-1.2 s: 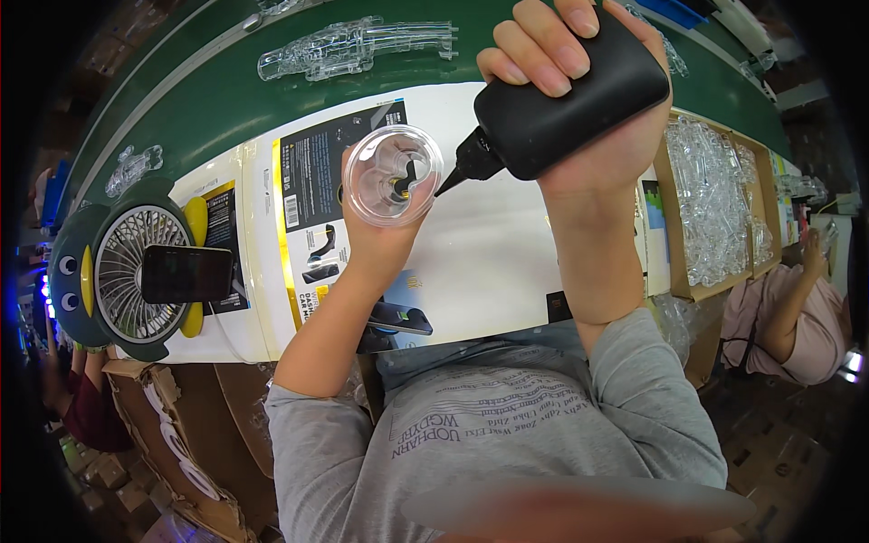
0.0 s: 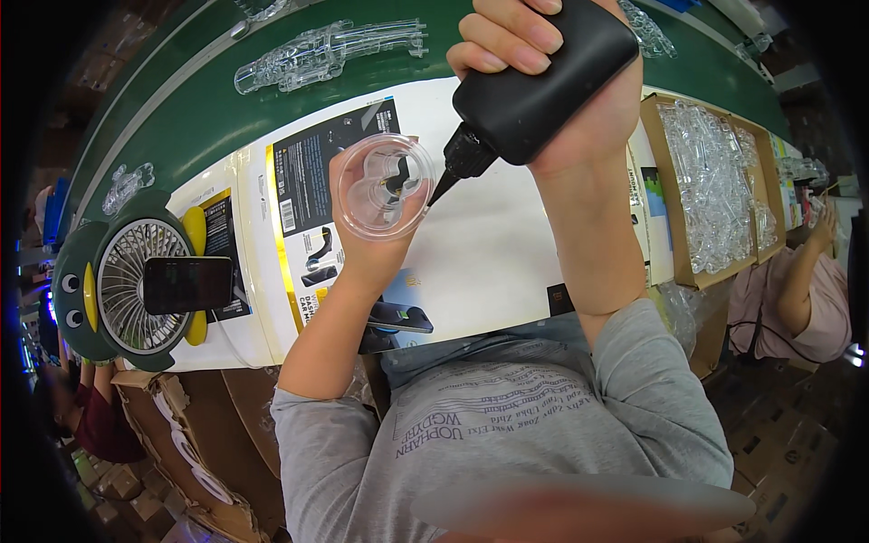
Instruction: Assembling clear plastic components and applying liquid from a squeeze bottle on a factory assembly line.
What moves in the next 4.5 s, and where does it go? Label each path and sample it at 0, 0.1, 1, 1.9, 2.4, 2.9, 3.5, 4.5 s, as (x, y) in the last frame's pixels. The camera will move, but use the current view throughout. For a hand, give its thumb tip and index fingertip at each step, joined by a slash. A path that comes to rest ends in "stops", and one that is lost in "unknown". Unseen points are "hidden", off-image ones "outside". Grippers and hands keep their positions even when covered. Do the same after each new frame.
black squeeze bottle: (536, 84) (536, 82) (538, 76) (561, 75) (567, 68) stops
left hand: (431, 186)/(386, 140) (430, 186)/(385, 141) (428, 189)/(387, 145) (428, 193)/(398, 142) (435, 200)/(379, 147) (419, 197)/(372, 132) (403, 201)/(369, 133) (388, 192)/(379, 139)
right hand: outside/(575, 29) outside/(569, 26) outside/(563, 1) outside/(595, 5) outside unknown

